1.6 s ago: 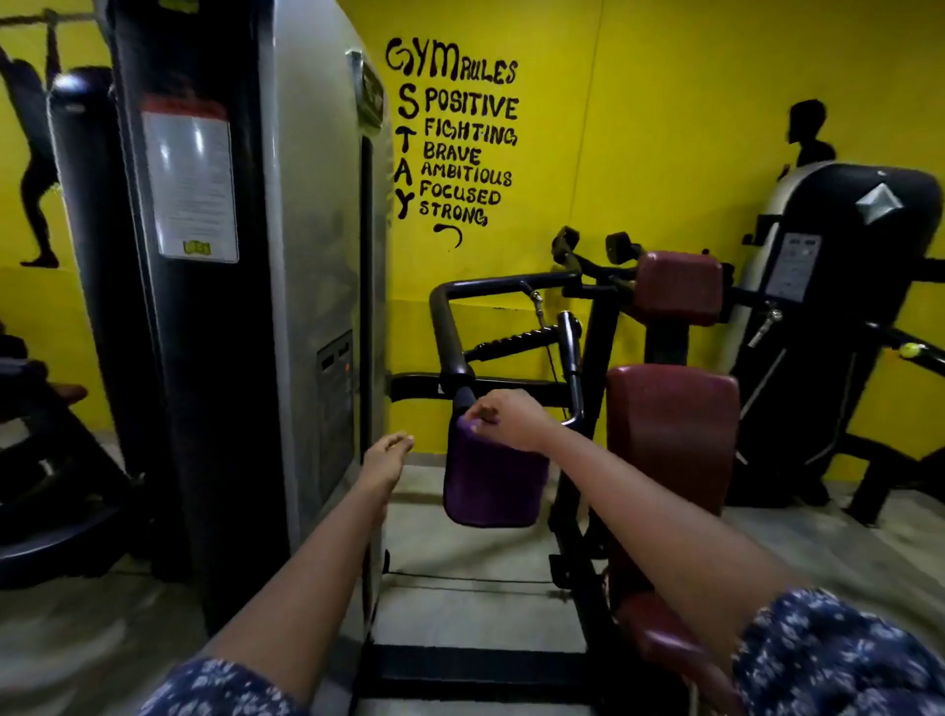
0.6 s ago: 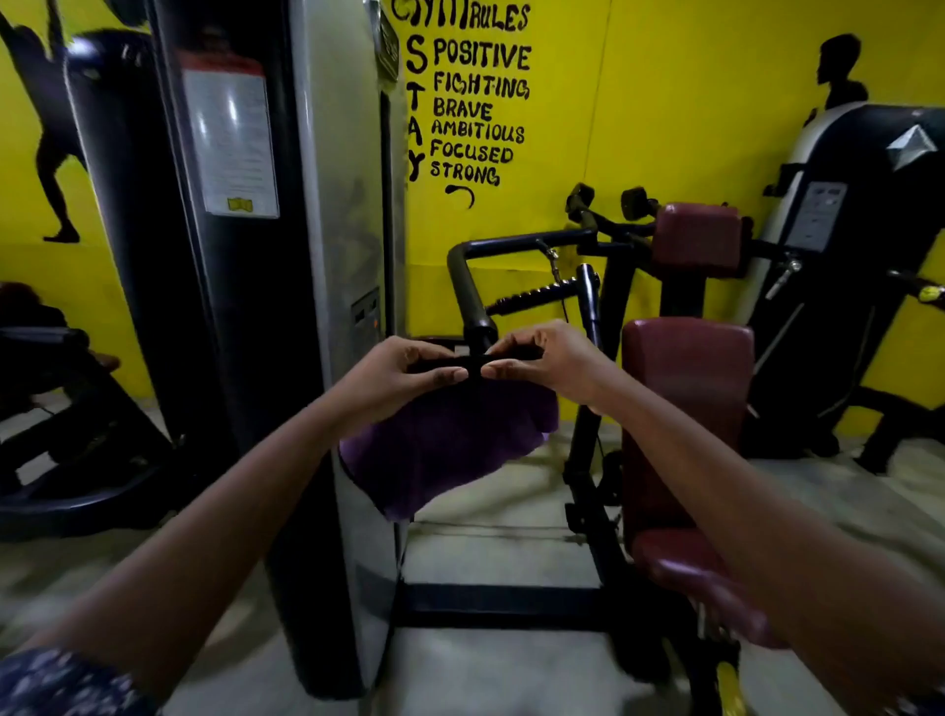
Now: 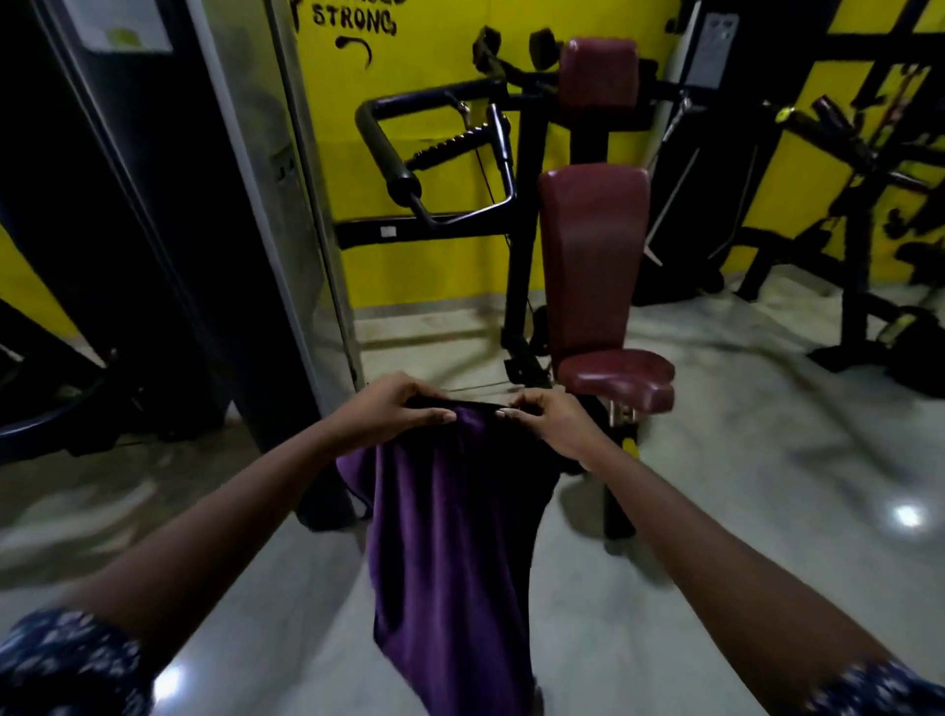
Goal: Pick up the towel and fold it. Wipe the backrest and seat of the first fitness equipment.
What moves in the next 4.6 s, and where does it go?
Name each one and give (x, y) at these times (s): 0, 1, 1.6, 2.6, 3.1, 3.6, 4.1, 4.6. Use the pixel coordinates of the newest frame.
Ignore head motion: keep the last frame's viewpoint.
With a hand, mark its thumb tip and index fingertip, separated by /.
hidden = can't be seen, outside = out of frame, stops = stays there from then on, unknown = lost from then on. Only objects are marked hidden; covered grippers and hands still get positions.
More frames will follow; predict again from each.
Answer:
purple and navy towel: (455, 546) (455, 472) (534, 451) (627, 300) (637, 238) (591, 163) (583, 187) (611, 182)
left hand: (451, 413)/(458, 406) (462, 397)/(459, 386) (514, 406)/(509, 405) (610, 275)/(606, 275) (635, 214)/(640, 214) (557, 159)/(543, 165) (550, 171)/(538, 179) (566, 172)/(532, 180)
right hand: (497, 414)/(508, 422) (490, 419)/(479, 385) (544, 414)/(547, 412) (656, 274)/(655, 297) (635, 226)/(652, 206) (594, 161)/(602, 140) (576, 172)/(577, 161) (590, 168)/(596, 158)

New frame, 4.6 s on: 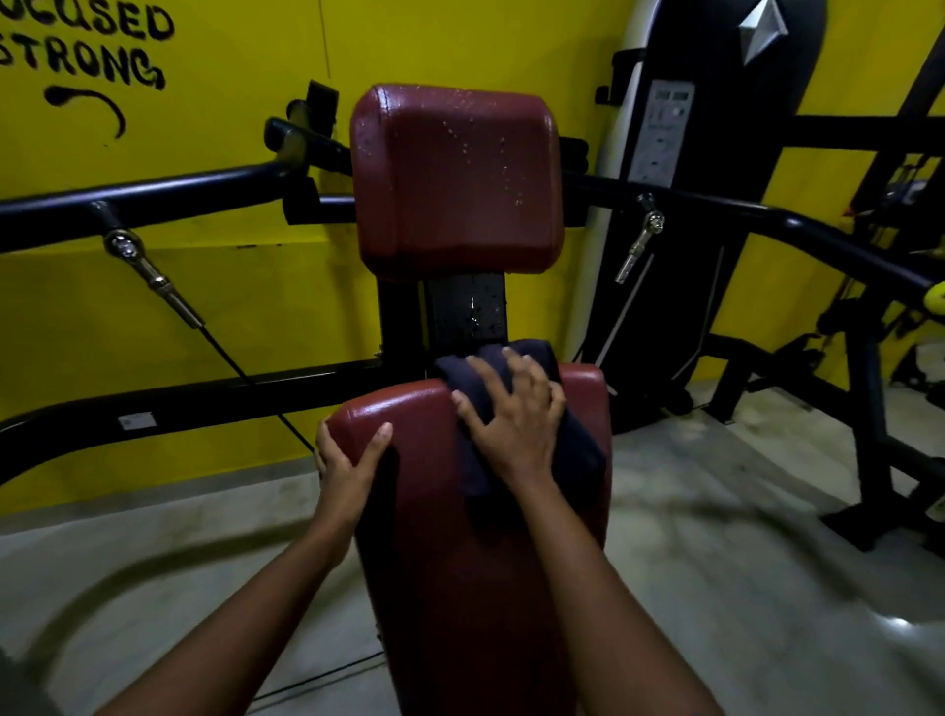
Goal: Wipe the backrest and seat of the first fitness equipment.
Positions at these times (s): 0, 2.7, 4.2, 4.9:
purple and navy towel: (520, 421) (548, 693) (469, 598) (535, 419)
left hand: (394, 418)/(329, 411) (452, 661)/(400, 593) (392, 618)/(366, 579) (467, 484)/(459, 420)
right hand: (464, 391)/(482, 357) (566, 677)/(588, 685) (455, 587)/(465, 544) (491, 409)/(488, 361)

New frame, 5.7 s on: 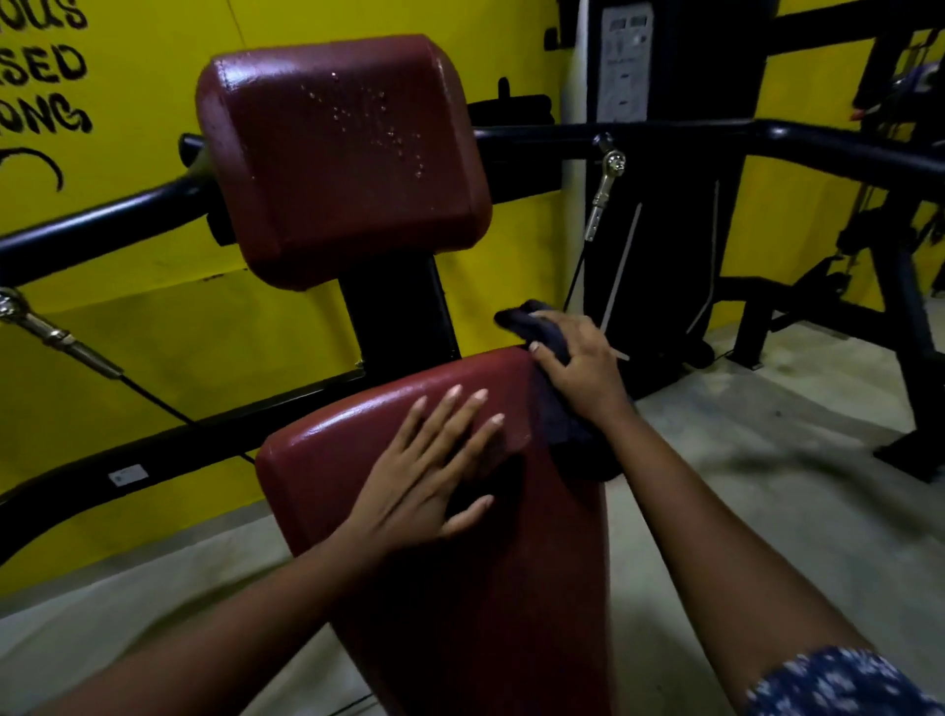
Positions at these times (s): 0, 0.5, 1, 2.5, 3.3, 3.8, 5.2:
purple and navy towel: (564, 396) (597, 504) (604, 579) outside (215, 691) (256, 505) outside
left hand: (491, 489)/(495, 413) (516, 491)/(522, 411) (551, 605)/(580, 537) (547, 669)/(574, 649) (157, 616)/(215, 609) (263, 479)/(256, 494) outside/(415, 714)
right hand: (535, 345)/(541, 317) (596, 442)/(600, 418) (615, 557)/(603, 535) (567, 661)/(564, 607) (336, 527)/(319, 469) (354, 512)/(312, 456) (478, 709)/(430, 713)

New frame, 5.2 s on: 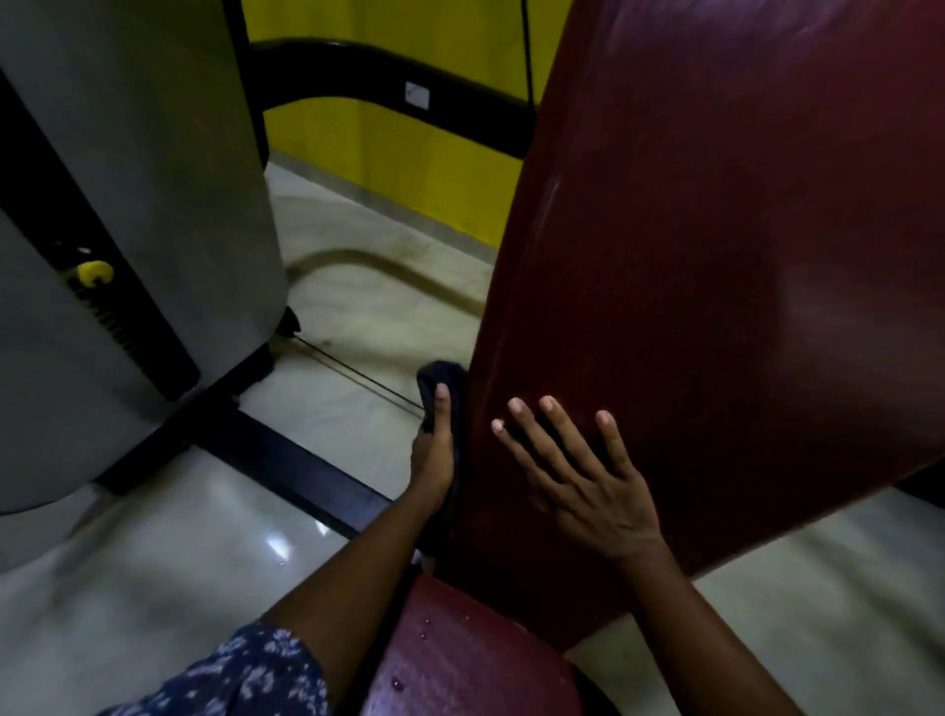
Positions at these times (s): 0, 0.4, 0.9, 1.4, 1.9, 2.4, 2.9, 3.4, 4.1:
purple and navy towel: (444, 428) (436, 473) (414, 475) outside hidden outside outside outside (804, 64)
left hand: (444, 390)/(474, 425) (421, 419)/(456, 447) (425, 410)/(418, 416) (242, 410)/(467, 565) unknown
right hand: (534, 467)/(502, 419) (527, 470)/(500, 422) (530, 490)/(499, 419) outside/(350, 612) unknown

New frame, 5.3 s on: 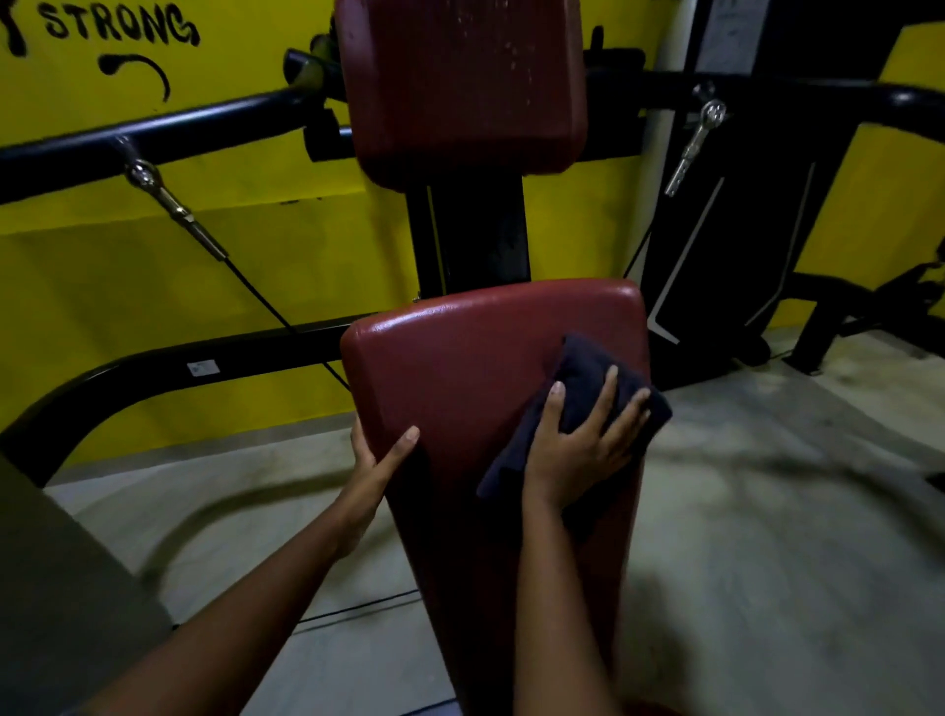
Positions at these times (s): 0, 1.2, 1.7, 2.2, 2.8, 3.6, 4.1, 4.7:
purple and navy towel: (576, 428) (538, 667) (510, 677) (474, 691) (539, 572) (418, 17) outside (526, 20)
left hand: (425, 428)/(374, 398) (475, 597)/(428, 545) (474, 604)/(431, 560) (437, 615)/(417, 587) (348, 539)/(350, 498) (358, 68)/(375, 68) (320, 30)/(351, 54) outside/(343, 32)
right hand: (553, 381)/(602, 369) (567, 631)/(594, 633) unknown

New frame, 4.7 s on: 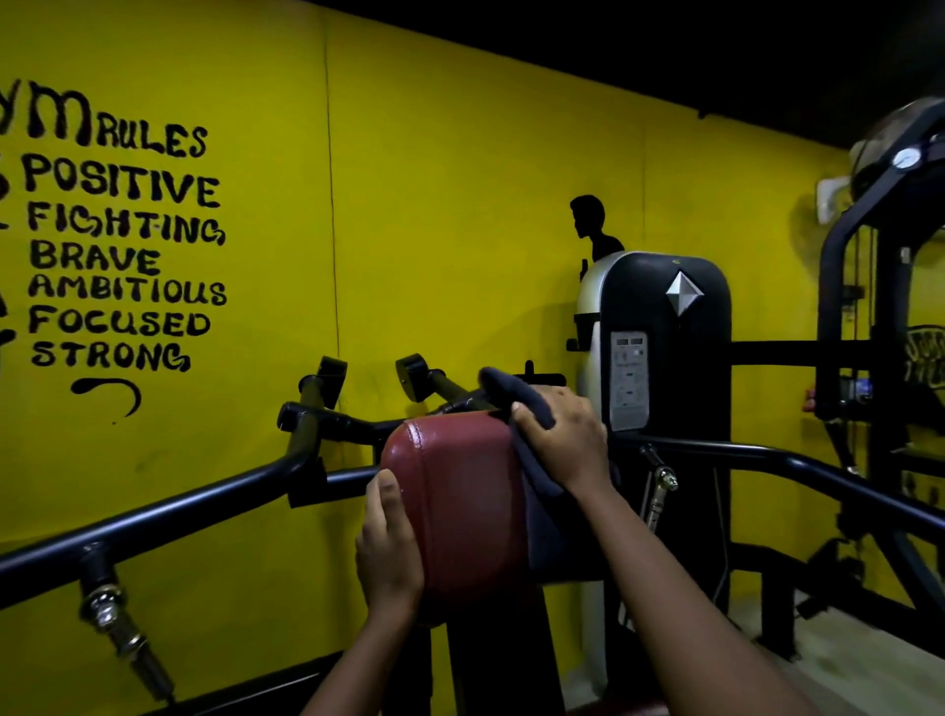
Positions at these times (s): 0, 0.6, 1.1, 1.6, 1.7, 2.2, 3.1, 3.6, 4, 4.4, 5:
purple and navy towel: (543, 465) (559, 576) (464, 630) (454, 518) (465, 554) (466, 485) (515, 522) (532, 662) outside hidden hidden
left hand: (391, 466)/(377, 461) (389, 474)/(376, 460) (365, 468)/(400, 471) (328, 488)/(363, 484) (320, 489)/(359, 487) (373, 437)/(399, 447) (384, 452)/(386, 447) (366, 593)/(372, 577) outside unknown
right hand: (520, 406)/(524, 389) (578, 497)/(608, 494) (420, 601)/(485, 572) (379, 543)/(387, 476) (377, 598)/(377, 529) (441, 435)/(456, 399) (465, 508)/(506, 466) (496, 595)/(496, 515) outside unknown

